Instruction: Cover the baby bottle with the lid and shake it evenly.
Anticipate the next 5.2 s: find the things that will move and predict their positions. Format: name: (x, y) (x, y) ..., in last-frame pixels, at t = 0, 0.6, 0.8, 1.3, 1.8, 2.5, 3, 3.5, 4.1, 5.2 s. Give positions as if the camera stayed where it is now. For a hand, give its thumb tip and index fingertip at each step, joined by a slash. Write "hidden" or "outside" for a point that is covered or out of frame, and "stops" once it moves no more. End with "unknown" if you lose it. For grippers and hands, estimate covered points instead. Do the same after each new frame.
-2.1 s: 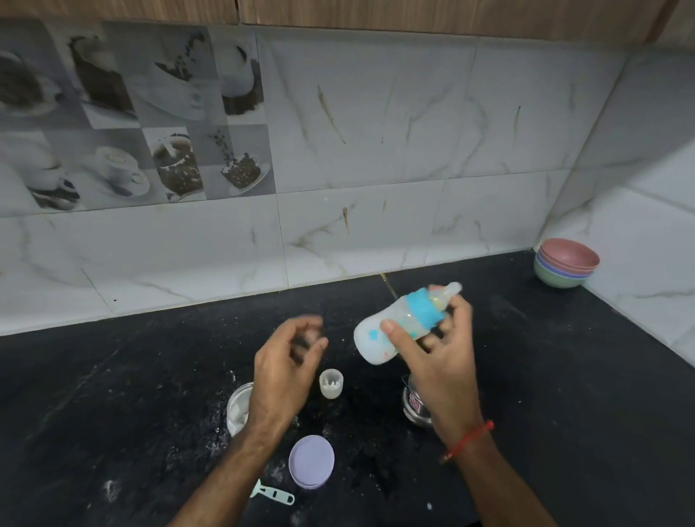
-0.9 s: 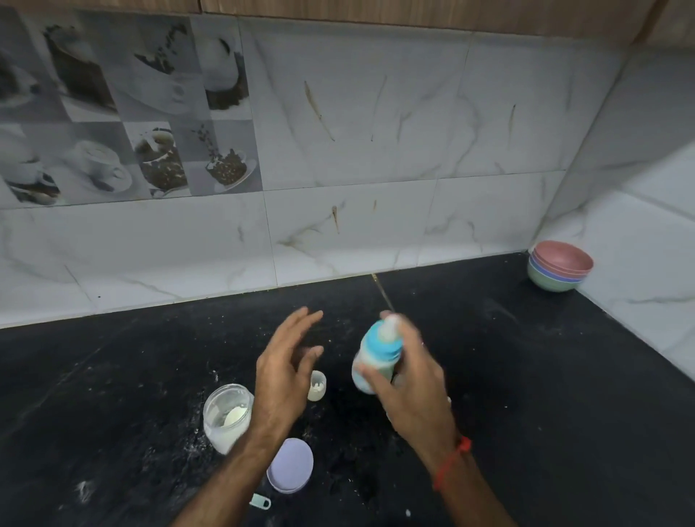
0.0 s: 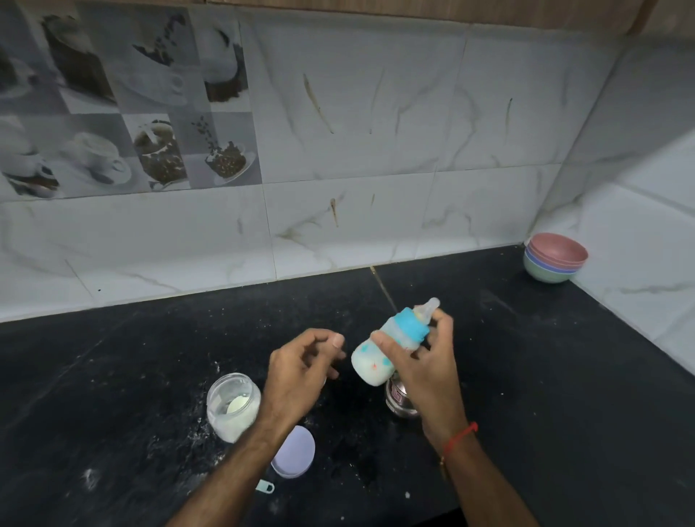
baby bottle with blue collar: (393, 343) (380, 332) (391, 329) (395, 328) (363, 347) (394, 332) (407, 317) (379, 349) (383, 342) (425, 321)
left hand: (336, 338)/(340, 339) (339, 321)/(381, 344) (329, 318)/(361, 337) (305, 316)/(330, 329) (304, 319)/(333, 336) (306, 323)/(328, 332) (309, 322)/(327, 329) (310, 324)/(327, 329) (305, 321)/(330, 331) (295, 320)/(334, 319)
right hand: (372, 337)/(412, 308) (391, 325)/(391, 301) (388, 330)/(398, 305) (416, 317)/(393, 323) (371, 332)/(383, 314) (421, 325)/(401, 323) (435, 314)/(413, 311) (364, 353)/(394, 294) (407, 345)/(389, 339) (388, 353)/(456, 297)

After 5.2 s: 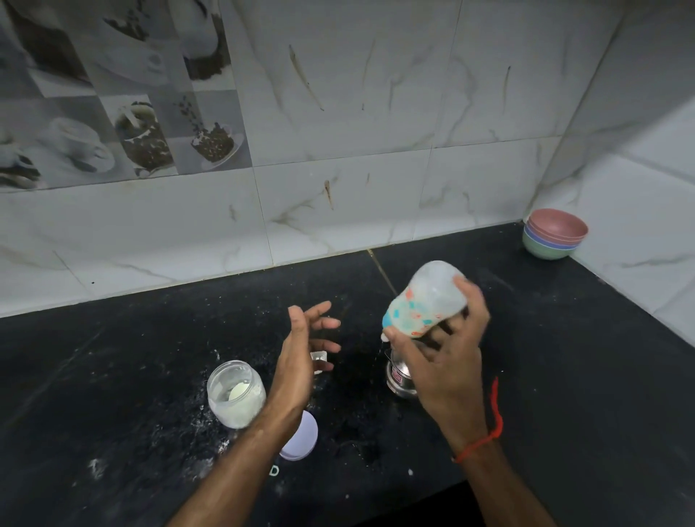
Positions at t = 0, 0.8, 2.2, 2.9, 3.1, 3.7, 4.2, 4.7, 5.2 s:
baby bottle with blue collar: (424, 301) (394, 347) (421, 289) (414, 294) (412, 299) (381, 325) (383, 337) (406, 301) (406, 286)
left hand: (291, 305)/(331, 303) (374, 351)/(365, 316) (319, 331)/(312, 294) (336, 320)/(330, 290) (339, 319)/(333, 290) (328, 319)/(320, 286) (327, 309)/(326, 285) (375, 294)/(406, 303) (388, 297)/(384, 276)
right hand: (387, 335)/(455, 276) (407, 329)/(372, 335) (409, 305)/(459, 257) (405, 307)/(454, 252) (403, 309)/(456, 252) (370, 328)/(395, 271) (377, 335)/(406, 284) (419, 270)/(435, 229) (426, 261)/(449, 204)

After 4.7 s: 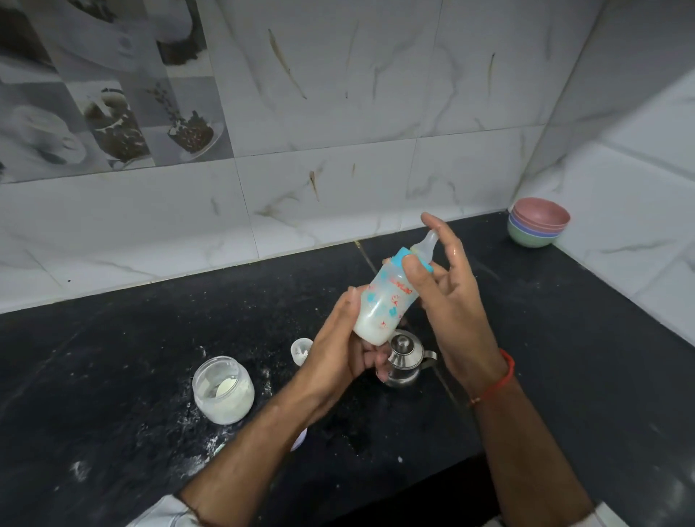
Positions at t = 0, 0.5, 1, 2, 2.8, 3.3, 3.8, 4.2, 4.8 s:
baby bottle with blue collar: (392, 291) (392, 276) (391, 272) (395, 266) (393, 285) (412, 275) (396, 294) (402, 291) (399, 297)
left hand: (360, 285)/(392, 293) (373, 287)/(369, 267) (400, 309)/(352, 248) (400, 311)/(348, 261) (310, 287)/(309, 264) (322, 287)/(322, 263) stops
right hand: (405, 260)/(420, 218) (411, 250)/(433, 192) (425, 254)/(440, 202) (400, 279)/(458, 192) (379, 288)/(439, 226) (407, 271)/(458, 222) (382, 293)/(435, 233) (391, 291)/(446, 237) (386, 299)/(451, 238)

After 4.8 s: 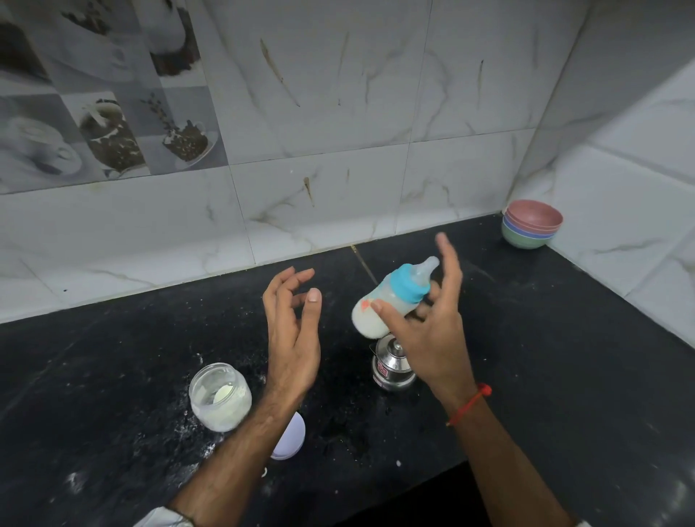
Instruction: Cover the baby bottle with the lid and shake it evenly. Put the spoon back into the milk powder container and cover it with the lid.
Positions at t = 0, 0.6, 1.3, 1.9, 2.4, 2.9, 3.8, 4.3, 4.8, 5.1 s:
baby bottle with blue collar: (392, 300) (387, 315) (384, 312) (379, 308) (379, 302) (359, 306) (342, 338) stops
mint green measuring spoon: (216, 461) (216, 461) (216, 461) (216, 461) (216, 461) (216, 461) (216, 461) (170, 469) (115, 390) hidden
left hand: (315, 292)/(313, 271) (313, 293)/(312, 271) (312, 294)/(313, 271) (314, 294)/(316, 273) (328, 311)/(351, 313) (301, 323)/(304, 306) (179, 391)/(176, 375) (163, 390)/(167, 377) (180, 404)/(183, 369) (238, 413)/(207, 361)
right hand: (379, 302)/(442, 241) (374, 318)/(426, 260) (370, 318)/(420, 262) (360, 317)/(407, 261) (389, 290)/(423, 250) (349, 311)/(393, 249) (281, 363)/(289, 349) (230, 466)/(238, 457) (220, 378)/(230, 364) (252, 465)/(265, 408)

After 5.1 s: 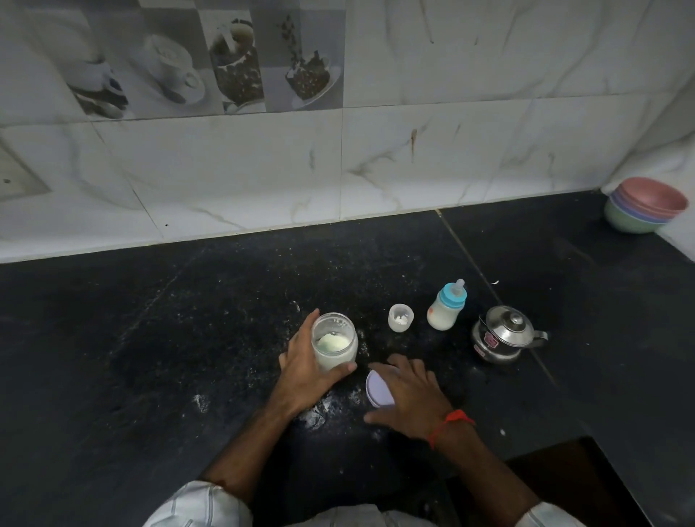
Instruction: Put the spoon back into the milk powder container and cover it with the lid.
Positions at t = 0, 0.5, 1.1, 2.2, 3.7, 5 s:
clear milk powder jar: (335, 342) (348, 342) (368, 337) (426, 376) (380, 322) (367, 316)
round lavender lid: (382, 387) (390, 313) (389, 327) (462, 350) (377, 296) (361, 302)
small steel pot with lid: (503, 334) (503, 334) (503, 334) (503, 334) (503, 334) (489, 301)
left hand: (357, 363)/(320, 310) (370, 368)/(344, 316) (395, 370)/(353, 279) (461, 403)/(406, 281) (419, 330)/(365, 288) (402, 324)/(331, 284)
right hand: (365, 413)/(370, 362) (379, 331)/(401, 311) (385, 352)/(375, 292) (481, 340)/(454, 313) (476, 327)/(484, 280) (476, 294)/(497, 259)

